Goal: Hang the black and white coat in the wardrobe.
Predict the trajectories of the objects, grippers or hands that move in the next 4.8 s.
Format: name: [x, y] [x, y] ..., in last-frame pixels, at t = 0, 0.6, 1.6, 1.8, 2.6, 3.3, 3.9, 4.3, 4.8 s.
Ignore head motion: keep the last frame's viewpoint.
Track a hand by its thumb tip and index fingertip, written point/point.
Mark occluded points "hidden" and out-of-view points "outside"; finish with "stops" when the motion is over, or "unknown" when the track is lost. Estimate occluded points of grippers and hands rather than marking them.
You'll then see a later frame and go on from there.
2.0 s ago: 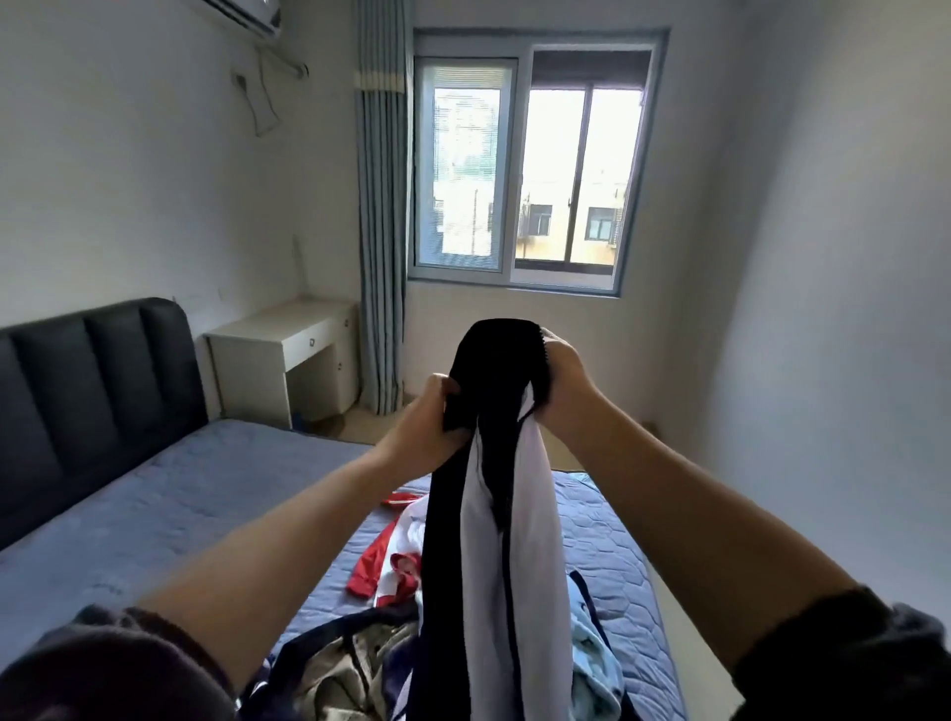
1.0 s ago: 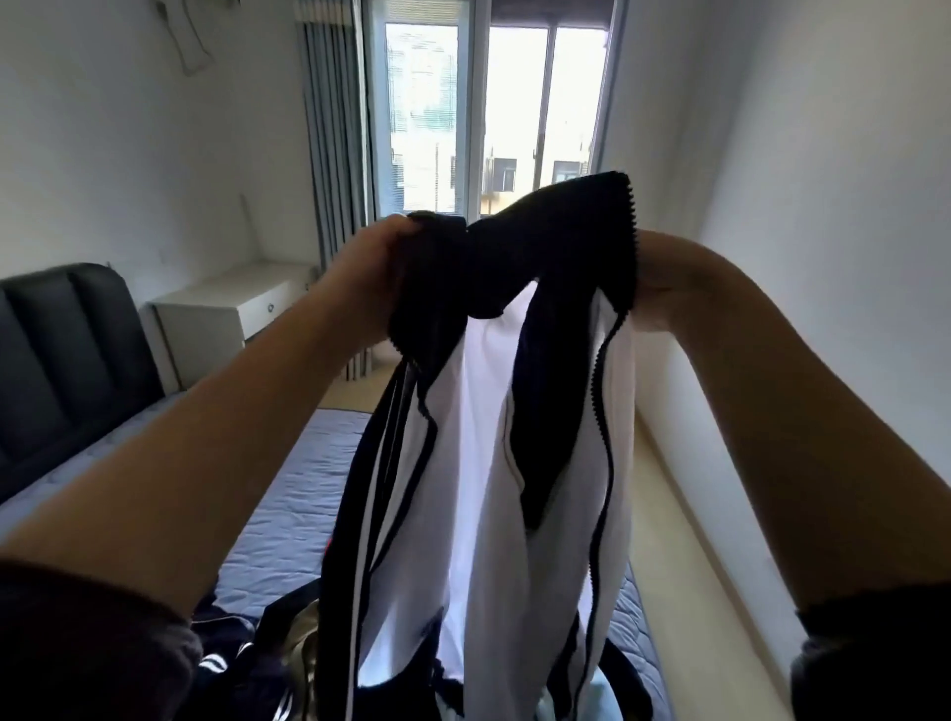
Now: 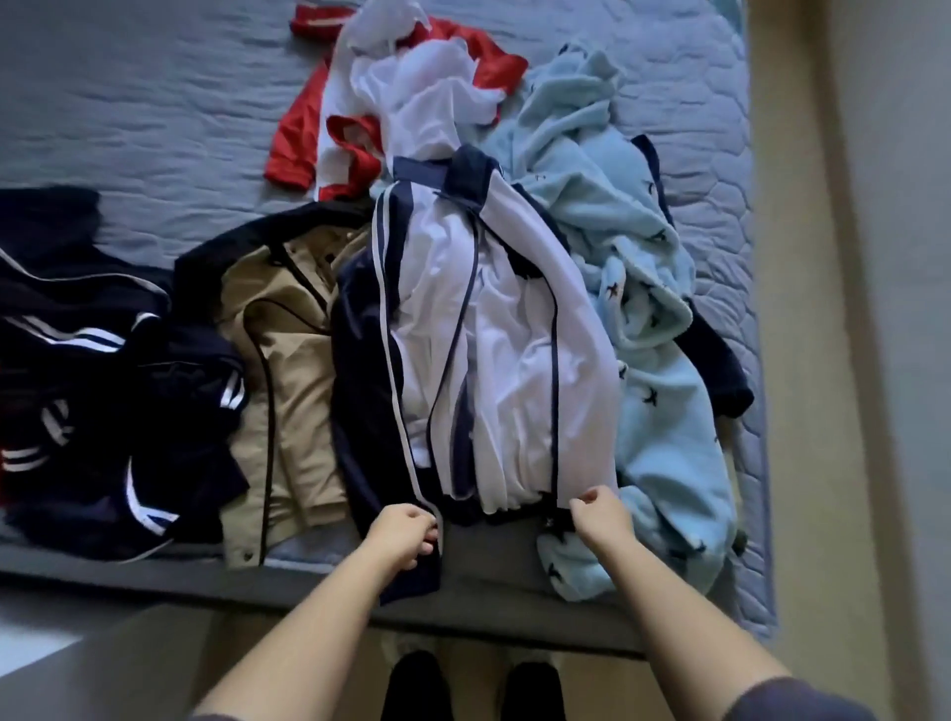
black and white zip jacket: [473, 349] [474, 352] [475, 378] [468, 381] [470, 386] [478, 385] [482, 394] [481, 403] [485, 414]
left hand: [427, 519]/[439, 528] [462, 486]/[425, 472] [405, 490]/[433, 508] [423, 517]/[431, 514] [459, 529]/[456, 541] [461, 529]/[462, 540] [483, 524]/[487, 535] [501, 531]/[506, 534] [512, 540]/[503, 535]
right hand: [577, 506]/[579, 505] [567, 498]/[577, 500] [521, 531]/[524, 532] [516, 538]/[524, 537] [525, 544]/[530, 544] [527, 521]/[563, 551] [551, 521]/[526, 531] [525, 538]/[510, 527] [524, 551]/[518, 539]

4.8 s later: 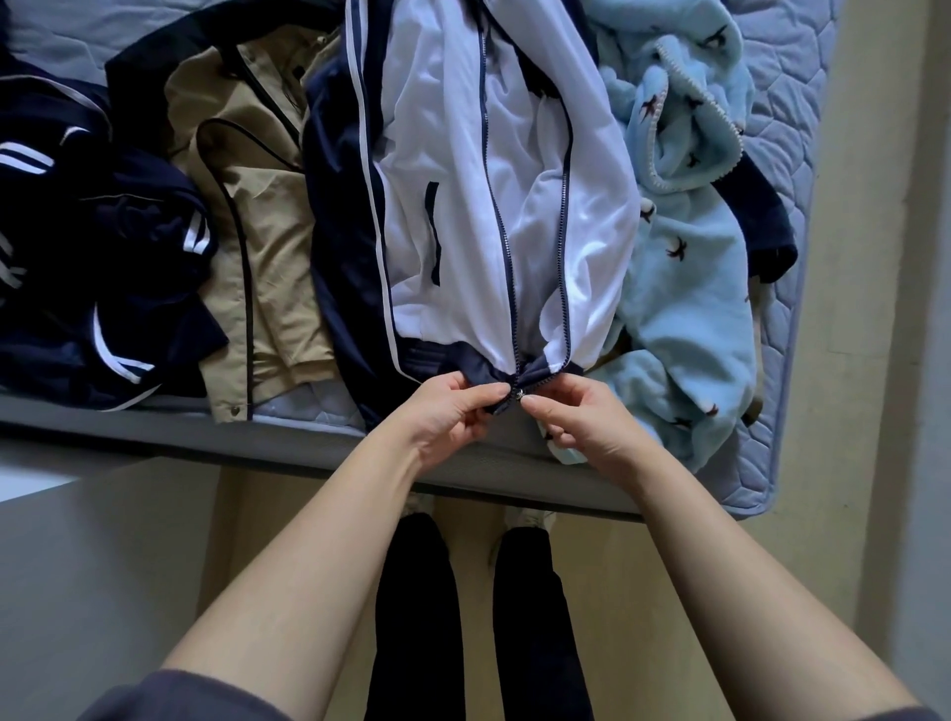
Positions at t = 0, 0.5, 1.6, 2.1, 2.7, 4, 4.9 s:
black and white zip jacket: [475, 186] [479, 195] [483, 203] [484, 204] [481, 203] [471, 189] [474, 221]
left hand: [509, 390]/[499, 385] [514, 398]/[512, 400] [499, 374]/[484, 369] [509, 380]/[494, 380] [525, 392]/[504, 402] [492, 369]/[484, 377] [505, 283]/[479, 297]
right hand: [521, 400]/[516, 389] [530, 376]/[513, 370] [521, 403]/[528, 390] [529, 388]/[539, 375] [531, 422]/[528, 422] [557, 244]/[542, 244] [564, 171]/[546, 171]

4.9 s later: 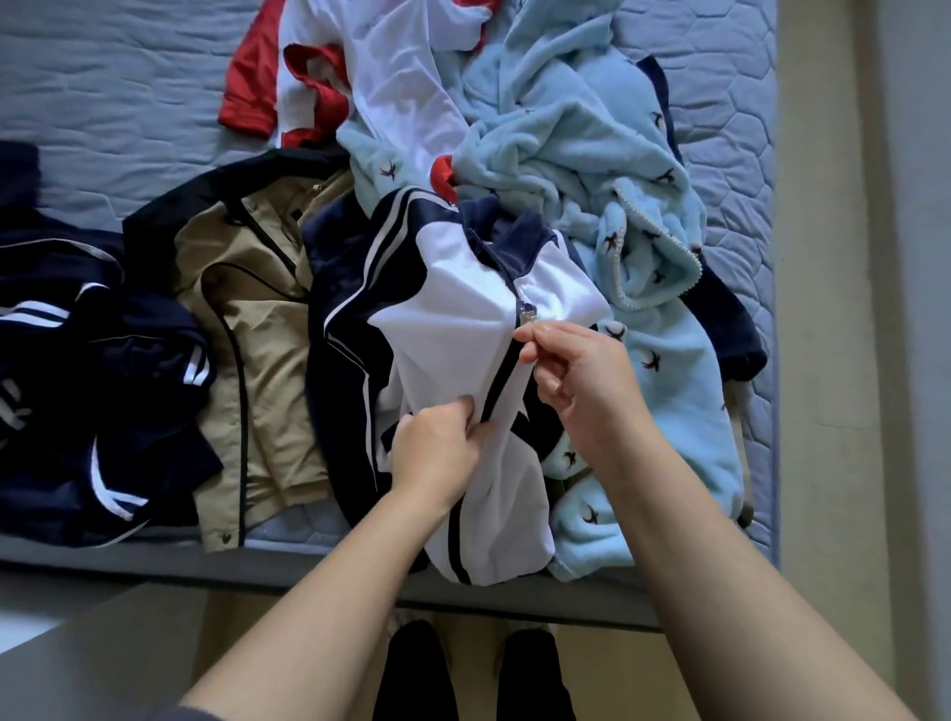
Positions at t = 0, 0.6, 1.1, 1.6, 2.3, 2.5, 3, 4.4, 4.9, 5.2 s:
black and white zip jacket: [453, 372] [467, 390] [466, 417] [394, 519] hidden hidden hidden hidden hidden hidden
left hand: [487, 417]/[462, 436] [440, 218]/[447, 203] [481, 278]/[467, 294] [548, 213]/[468, 267] outside/[287, 186] unknown
right hand: [532, 332]/[514, 339] [523, 382]/[501, 390] [509, 455]/[492, 475] [534, 261]/[492, 338] unknown

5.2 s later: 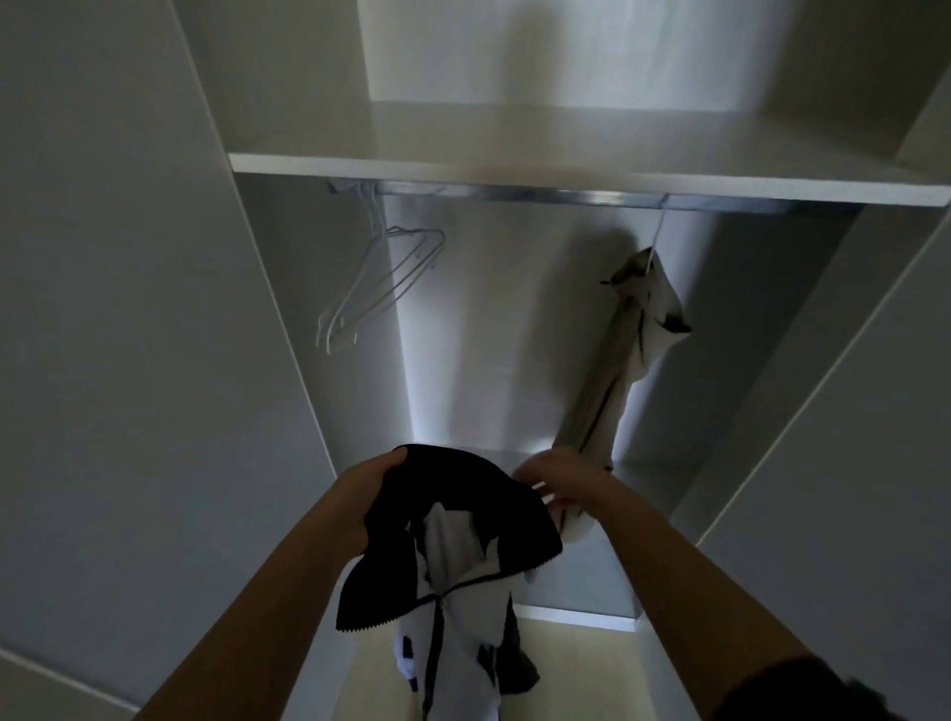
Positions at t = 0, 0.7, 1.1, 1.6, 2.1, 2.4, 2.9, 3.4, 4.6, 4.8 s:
black and white zip jacket: [446, 572] [346, 436] [335, 441] [341, 436] [375, 430] [394, 430] [406, 441] [459, 479] [543, 606] [545, 587]
white wire hanger: [389, 282] [389, 282] [383, 279] [419, 294] [477, 282] [492, 289] [515, 312] [592, 470] [637, 432] [687, 355]
left hand: [411, 452]/[427, 469] [338, 357]/[353, 368] [317, 357]/[334, 366] [336, 343]/[352, 363] [379, 331]/[391, 347] [392, 331]/[403, 349] [418, 337]/[423, 353] [489, 369]/[494, 388] [552, 386]/[558, 416] [558, 363]/[564, 397]
right hand: [517, 475]/[518, 480] [355, 316]/[354, 318] [333, 306]/[332, 304] [403, 289]/[393, 286] [465, 291]/[449, 286] [487, 299]/[470, 292] [509, 334]/[497, 331] [591, 416]/[580, 440] [775, 485]/[777, 574] [837, 436]/[833, 531]

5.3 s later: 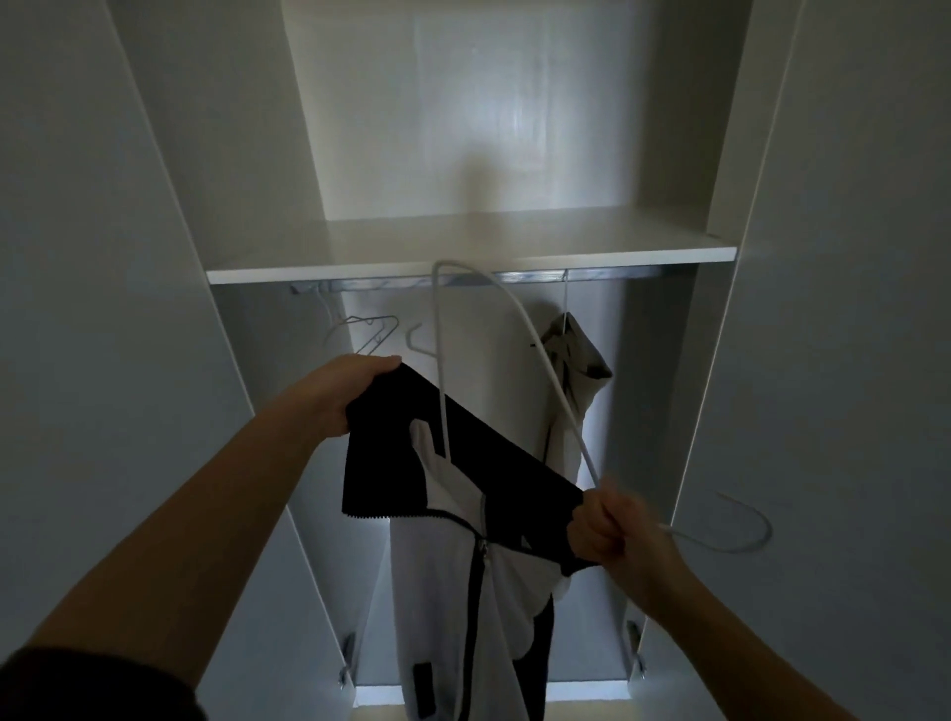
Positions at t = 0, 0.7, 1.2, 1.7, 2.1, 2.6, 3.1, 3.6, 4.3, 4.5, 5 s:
black and white zip jacket: [461, 550] [513, 577] [567, 639] [550, 611] [501, 551] [497, 476] [518, 409] [514, 395] [501, 404] stops
white wire hanger: [520, 439] [581, 511] [592, 515] [539, 483] [529, 450] [509, 389] [513, 321] [512, 299] [511, 317] stops
left hand: [401, 363]/[406, 383] [445, 363]/[444, 389] [532, 412]/[504, 438] [507, 473]/[522, 450] [503, 437]/[499, 452] [475, 381]/[478, 383] [472, 327]/[480, 332] [467, 341]/[470, 345] [468, 353]/[465, 355] [466, 352]/[465, 354] [461, 344]/[464, 349]
right hand: [581, 495]/[625, 533] [619, 531]/[608, 550] [568, 519]/[557, 514] [531, 487]/[520, 497] [524, 453]/[515, 455] [503, 388]/[503, 399] [505, 319]/[504, 329] [506, 302]/[503, 309] [510, 358]/[503, 342] [506, 390]/[499, 390] [512, 386]/[504, 389]

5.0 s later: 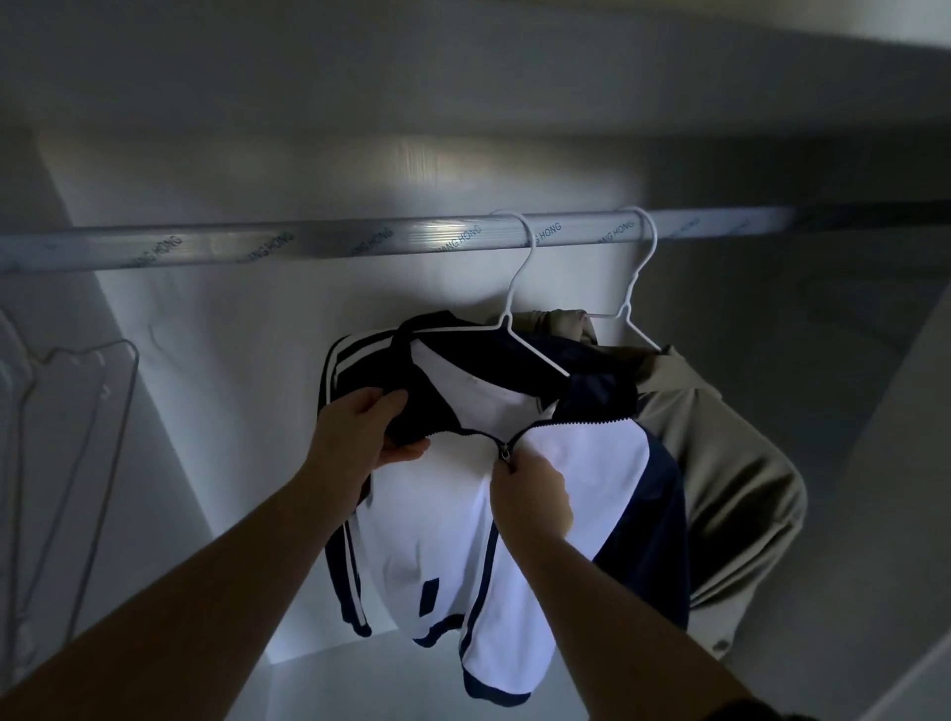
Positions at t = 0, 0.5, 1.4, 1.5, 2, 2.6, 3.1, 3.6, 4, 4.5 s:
black and white zip jacket: [490, 513] [522, 537] [536, 540] [536, 540] [540, 543] [581, 552] [587, 542] [547, 529] [537, 536] [564, 556]
white wire hanger: [507, 323] [507, 323] [507, 323] [507, 323] [511, 325] [521, 327] [536, 325] [521, 325] [512, 324] [528, 320]
left hand: [401, 394]/[409, 406] [537, 522]/[518, 515] [496, 536]/[491, 542] [495, 496]/[492, 476] [535, 352]/[519, 359] [555, 359]/[549, 369] [600, 387]/[569, 384] [553, 354]/[536, 370] [553, 368]/[509, 358] [549, 363]/[538, 383]
right hand: [516, 468]/[502, 480] [522, 478]/[508, 499] [553, 389]/[534, 416] [618, 390]/[609, 408] [611, 497]/[585, 514] [679, 460]/[680, 493] [673, 485]/[686, 471] [647, 556]/[655, 543] [675, 637]/[701, 639] [662, 450]/[671, 478]

